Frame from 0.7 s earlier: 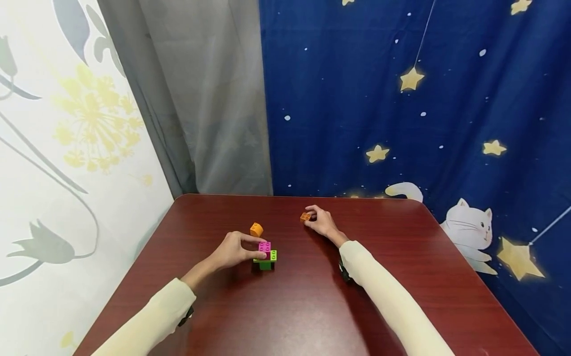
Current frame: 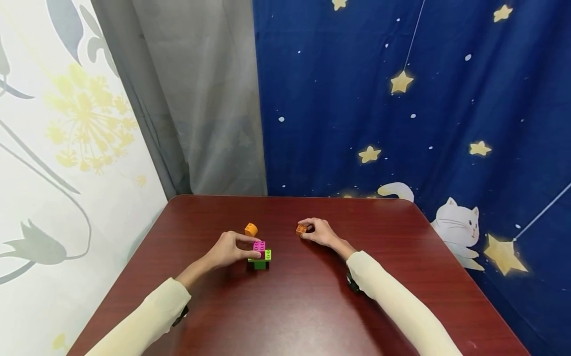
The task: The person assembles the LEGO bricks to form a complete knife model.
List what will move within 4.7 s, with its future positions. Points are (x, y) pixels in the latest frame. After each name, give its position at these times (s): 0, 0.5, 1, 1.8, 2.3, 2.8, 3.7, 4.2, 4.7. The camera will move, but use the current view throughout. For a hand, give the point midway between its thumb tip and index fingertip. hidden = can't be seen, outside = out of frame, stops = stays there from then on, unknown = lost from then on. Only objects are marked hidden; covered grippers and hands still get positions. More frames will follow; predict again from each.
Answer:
brown square LEGO brick: (302, 230) (301, 235) (296, 235) (278, 232) (266, 237) (261, 241) (259, 243) stops
right hand: (295, 230) (294, 235) (289, 236) (271, 234) (259, 239) (253, 243) (250, 245) stops

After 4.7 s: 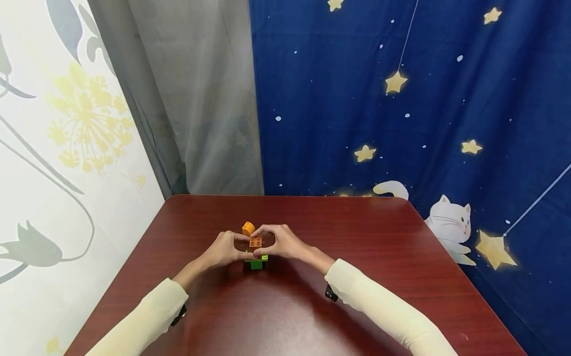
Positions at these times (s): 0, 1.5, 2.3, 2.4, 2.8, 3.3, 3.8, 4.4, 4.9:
orange curved LEGO brick: (248, 228) (248, 228) (248, 228) (248, 228) (248, 228) (248, 227) (258, 226) (274, 222) (277, 224)
left hand: (251, 251) (249, 247) (248, 247) (248, 246) (248, 246) (248, 247) (251, 246) (256, 242) (259, 241)
right hand: (247, 247) (248, 245) (255, 228) (253, 227) (248, 227) (244, 226) (253, 227) (268, 223) (271, 225)

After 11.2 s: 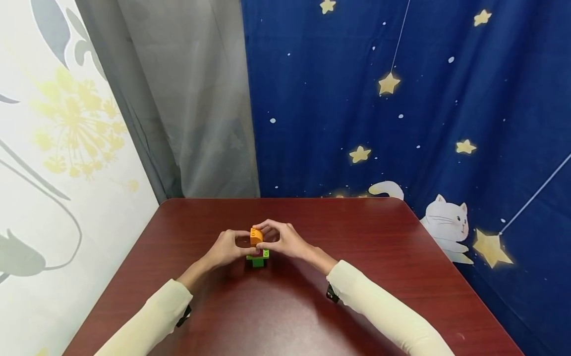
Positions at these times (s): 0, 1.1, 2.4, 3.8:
green and pink LEGO assembly: (258, 255) (270, 256) (296, 248) (292, 244)
brown square LEGO brick: (256, 243) (269, 242) (296, 230) (293, 227)
orange curved LEGO brick: (256, 235) (269, 232) (296, 223) (293, 220)
left hand: (253, 245) (260, 249) (286, 241) (284, 236)
right hand: (250, 239) (264, 234) (292, 229) (292, 226)

